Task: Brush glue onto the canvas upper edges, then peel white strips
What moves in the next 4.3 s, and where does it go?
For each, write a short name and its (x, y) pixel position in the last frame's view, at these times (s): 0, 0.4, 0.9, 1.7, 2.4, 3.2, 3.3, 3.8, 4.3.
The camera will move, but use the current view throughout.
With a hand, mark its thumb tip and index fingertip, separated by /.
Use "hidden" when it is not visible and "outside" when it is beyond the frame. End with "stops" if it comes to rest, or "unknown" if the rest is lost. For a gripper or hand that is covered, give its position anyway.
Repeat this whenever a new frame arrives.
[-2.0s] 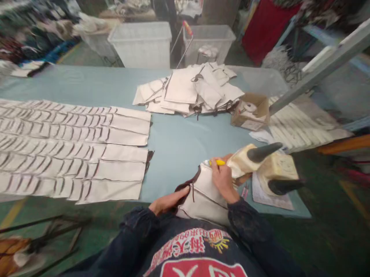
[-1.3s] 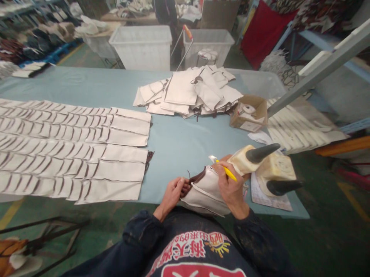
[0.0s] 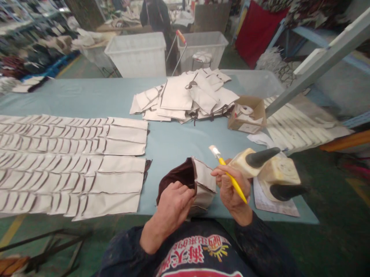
yellow-handled glue brush: (229, 174) (217, 177) (209, 177) (208, 174) (220, 181) (214, 203) (225, 201) (212, 204) (261, 189)
cream canvas upper with brown lining: (190, 185) (176, 189) (177, 189) (186, 191) (189, 195) (190, 180) (190, 180) (189, 178) (190, 175)
left hand: (195, 199)/(194, 204) (168, 193)/(167, 193) (169, 184)/(164, 192) (181, 192)/(192, 184) (181, 195)/(191, 188) (183, 196)/(185, 204) (181, 197)/(187, 202) (184, 194)/(187, 202) (178, 182)/(181, 185)
right hand: (224, 177)/(218, 170) (218, 172)/(207, 175) (215, 170)/(204, 175) (197, 169)/(195, 177) (207, 173)/(200, 178) (208, 195)/(201, 202) (214, 191)/(205, 196) (208, 196)/(202, 204) (263, 184)/(254, 186)

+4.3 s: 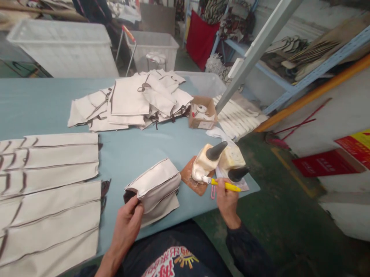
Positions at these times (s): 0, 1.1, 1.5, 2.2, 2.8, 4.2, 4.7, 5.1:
yellow-handled glue brush: (220, 184) (215, 179) (214, 179) (216, 190) (215, 195) (185, 210) (185, 207) (188, 206)
cream canvas upper with brown lining: (154, 191) (160, 188) (160, 188) (159, 189) (159, 192) (153, 199) stops
left hand: (141, 205)/(146, 206) (152, 198)/(157, 195) (151, 200)/(157, 198) (151, 201)/(158, 196) (151, 207)/(159, 201) (148, 222)/(150, 235) (150, 224)/(153, 235) (149, 221)/(154, 224)
right hand: (220, 179)/(216, 182) (211, 176)/(208, 179) (210, 178)/(208, 179) (210, 189)/(209, 192) (211, 195)/(206, 193) (179, 202)/(181, 210) (180, 198)/(181, 208) (183, 198)/(185, 207)

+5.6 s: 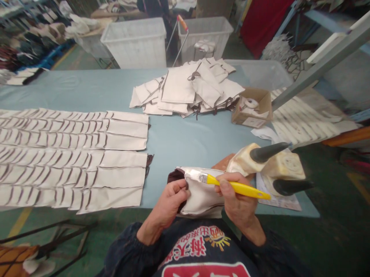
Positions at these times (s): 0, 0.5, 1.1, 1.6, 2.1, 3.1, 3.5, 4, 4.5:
yellow-handled glue brush: (229, 185) (235, 194) (227, 183) (220, 169) (237, 167) (227, 187) (229, 190) (227, 191) (236, 186)
cream canvas upper with brown lining: (198, 193) (197, 195) (197, 196) (199, 196) (201, 190) (195, 187) (198, 198) (200, 204) (203, 205)
left hand: (196, 193)/(198, 192) (198, 194)/(202, 190) (197, 195)/(201, 190) (187, 184)/(196, 186) (192, 198)/(195, 206) (192, 190)/(193, 199) (194, 191)/(199, 190) (196, 193)/(201, 196) (199, 196)/(202, 198)
right hand: (221, 181)/(218, 184) (221, 187)/(219, 189) (225, 181)/(221, 182) (215, 164)/(211, 164) (231, 161)/(227, 165) (225, 176)/(220, 187) (221, 182)/(215, 186) (221, 188)/(216, 190) (224, 182)/(220, 179)

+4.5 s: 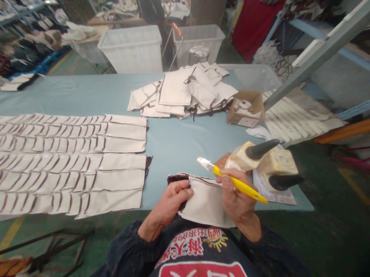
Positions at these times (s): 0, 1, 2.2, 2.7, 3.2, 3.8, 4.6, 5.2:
yellow-handled glue brush: (232, 180) (247, 183) (243, 196) (241, 198) (240, 197) (241, 193) (255, 208) (238, 202)
cream canvas upper with brown lining: (202, 200) (204, 193) (201, 191) (209, 195) (207, 194) (207, 191) (204, 186) (191, 175)
left hand: (198, 191)/(201, 194) (197, 204)/(196, 214) (201, 200)/(200, 210) (204, 195)/(208, 191) (204, 192)/(207, 190) (199, 188)/(204, 183) (189, 191)/(193, 203) (189, 196)/(196, 203)
right hand: (221, 177)/(217, 175) (246, 174)/(237, 180) (238, 189)/(230, 199) (230, 192)/(224, 193) (229, 189)/(224, 189) (231, 186)/(225, 189) (245, 198)/(236, 203) (228, 191)/(222, 197)

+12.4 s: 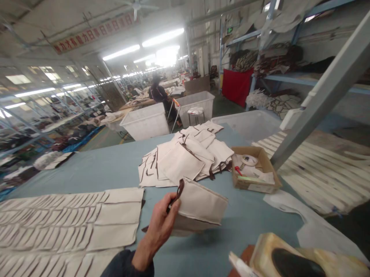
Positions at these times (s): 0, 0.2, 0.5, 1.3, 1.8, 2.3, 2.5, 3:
cream canvas upper with brown lining: (195, 208) outside outside outside hidden hidden hidden hidden
left hand: (177, 200)/(179, 202) outside outside unknown

